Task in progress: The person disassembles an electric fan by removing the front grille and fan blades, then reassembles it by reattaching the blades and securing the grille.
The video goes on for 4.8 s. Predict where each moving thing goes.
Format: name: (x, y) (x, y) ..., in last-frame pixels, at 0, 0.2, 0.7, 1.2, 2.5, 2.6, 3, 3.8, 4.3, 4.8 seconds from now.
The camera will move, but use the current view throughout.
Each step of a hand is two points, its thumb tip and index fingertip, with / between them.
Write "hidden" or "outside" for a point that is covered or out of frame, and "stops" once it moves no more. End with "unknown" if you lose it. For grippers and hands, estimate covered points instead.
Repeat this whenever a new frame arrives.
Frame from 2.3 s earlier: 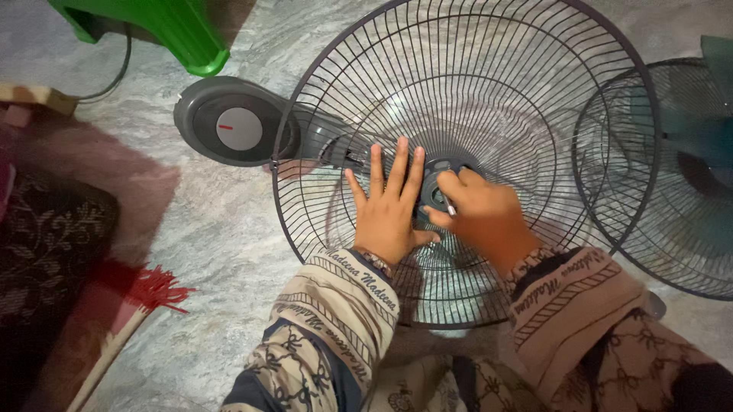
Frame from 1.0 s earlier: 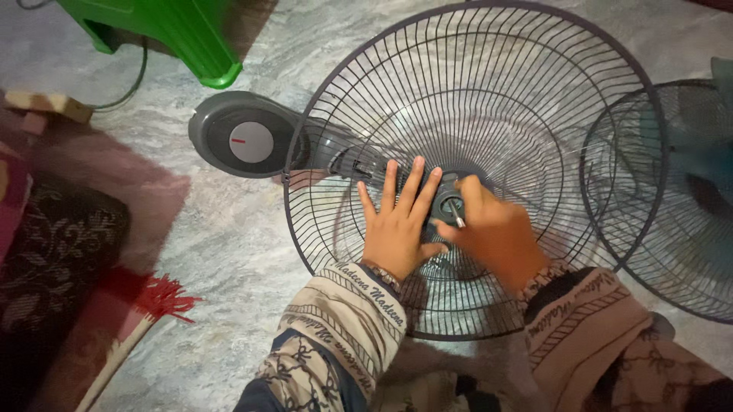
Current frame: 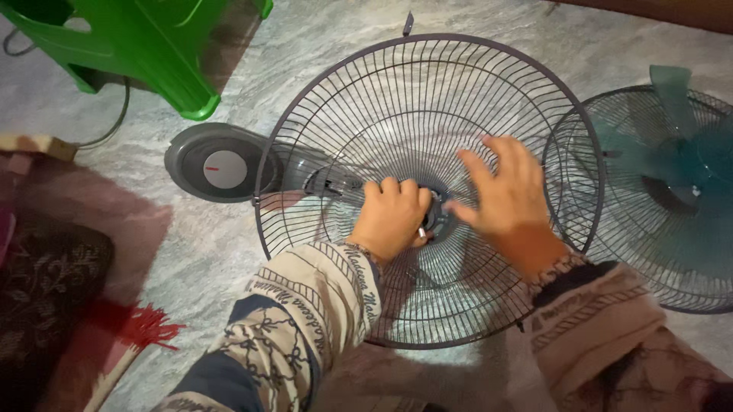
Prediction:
left hand: (420, 239)/(411, 201) (427, 233)/(404, 205) (438, 235)/(406, 207) (438, 236)/(406, 209) (367, 225)/(396, 183) (372, 223)/(407, 179) (378, 264)/(413, 187) (390, 260)/(408, 183) (394, 258)/(415, 182) (396, 263)/(415, 186)
right hand: (451, 208)/(463, 153) (438, 216)/(450, 150) (442, 217)/(456, 147) (443, 217)/(456, 148) (418, 247)/(421, 208) (417, 250)/(420, 207) (416, 246)/(427, 209) (404, 238)/(440, 211) (421, 240)/(445, 209) (412, 244)/(445, 219)

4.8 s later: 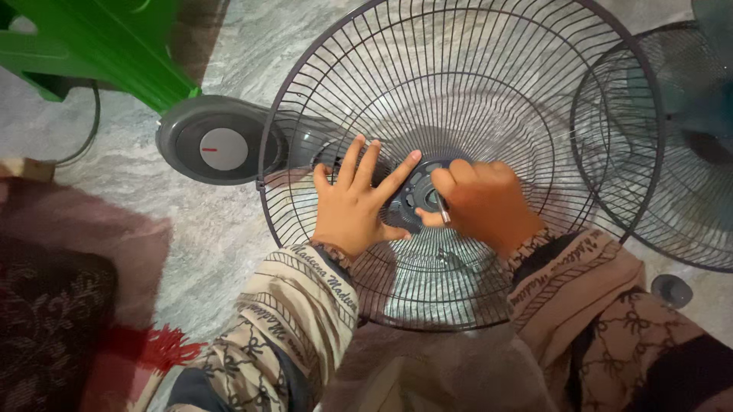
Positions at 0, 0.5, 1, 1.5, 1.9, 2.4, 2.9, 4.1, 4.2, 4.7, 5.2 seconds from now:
gray plastic ring nut: (435, 196) (435, 192) (433, 187) (435, 185) (429, 181) (431, 174) (418, 184) (399, 190) (397, 190) (424, 195) (430, 193)
gray fan body with rear wire grille: (449, 160) (446, 161) (444, 152) (445, 150) (429, 151) (433, 144) (422, 151) (426, 165) (425, 163) (436, 163) (438, 162)
left hand: (406, 243)/(417, 157) (410, 243)/(414, 156) (405, 239)/(414, 153) (417, 226)/(417, 150) (423, 208)/(416, 164) (439, 196)/(411, 163) (429, 198)/(395, 172) (364, 252)/(366, 178) (371, 246)/(370, 172) (399, 251)/(395, 184) (390, 250)/(401, 174)
right hand: (422, 221)/(455, 190) (413, 214)/(464, 190) (410, 209)/(462, 184) (421, 206)/(465, 179) (478, 194)/(494, 176) (504, 126)/(521, 88) (585, 59)/(614, 77) (383, 213)/(399, 169) (384, 211)/(391, 176) (427, 221)/(409, 188) (413, 211)/(444, 175)

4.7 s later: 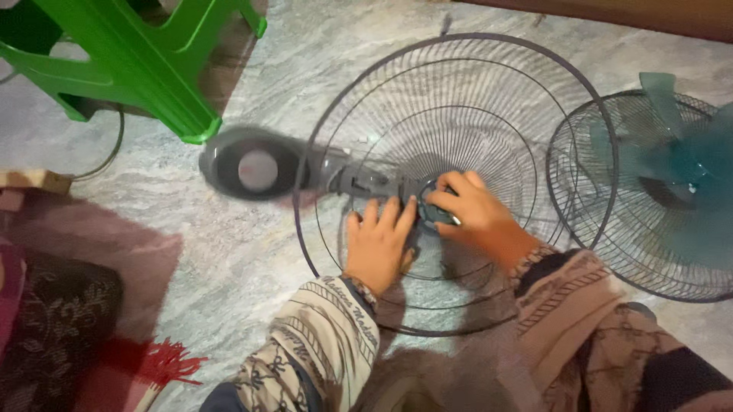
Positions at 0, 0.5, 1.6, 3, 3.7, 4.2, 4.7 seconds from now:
right hand: (440, 229)/(427, 200) (429, 219)/(457, 190) (439, 238)/(445, 196) (445, 233)/(440, 196) (447, 233)/(435, 200) (429, 229)/(450, 192) (426, 237)/(449, 193)

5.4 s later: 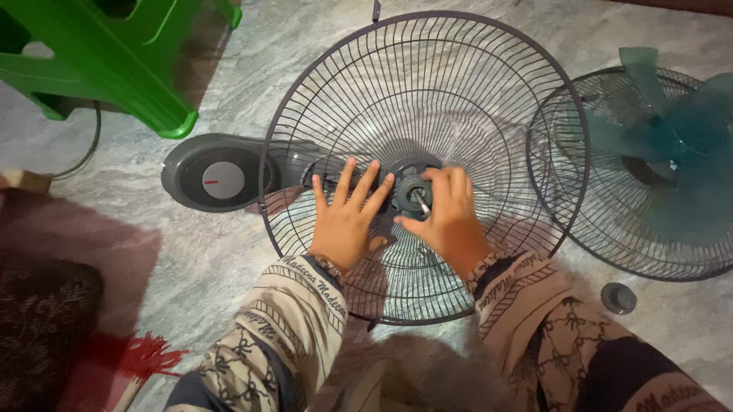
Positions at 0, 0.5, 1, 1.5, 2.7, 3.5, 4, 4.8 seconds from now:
right hand: (402, 221)/(424, 174) (415, 220)/(409, 181) (410, 216)/(423, 176) (403, 216)/(434, 179) (405, 220)/(431, 173) (405, 217)/(422, 179) (404, 216)/(429, 178) (409, 218)/(432, 181)

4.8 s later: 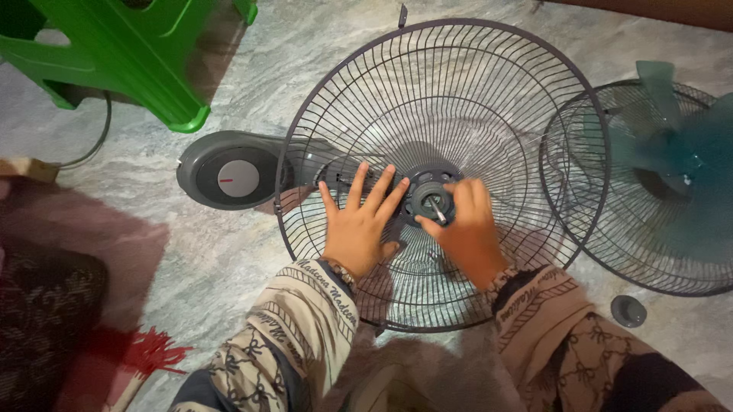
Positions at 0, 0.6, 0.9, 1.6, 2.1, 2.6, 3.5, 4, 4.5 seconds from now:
right hand: (420, 222)/(446, 185) (419, 220)/(439, 186) (436, 222)/(429, 186) (430, 227)/(438, 179) (430, 221)/(432, 183) (422, 223)/(433, 182) (430, 229)/(421, 193) (427, 230)/(439, 190) (440, 240)/(436, 196)

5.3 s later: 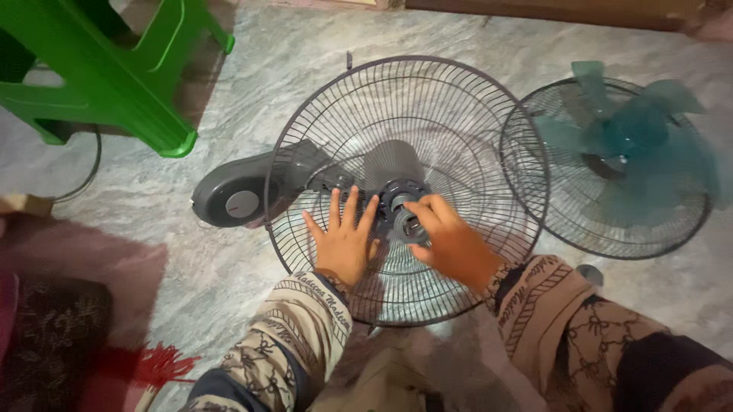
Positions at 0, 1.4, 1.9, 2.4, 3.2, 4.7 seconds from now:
gray plastic ring nut: (411, 224) (604, 232) (688, 300) (687, 333) (670, 327) outside
gray fan body with rear wire grille: (407, 189) (367, 204) stops
left hand: (377, 244)/(376, 197) (545, 212)/(532, 212) (648, 300)/(643, 285) (626, 339)/(650, 312) (622, 346)/(634, 308) (582, 286)/(609, 224)
right hand: (412, 250)/(407, 206) (571, 259)/(596, 202) (660, 319)/(693, 288) (661, 349)/(697, 323) (645, 342)/(676, 318) (621, 280)/(657, 237)

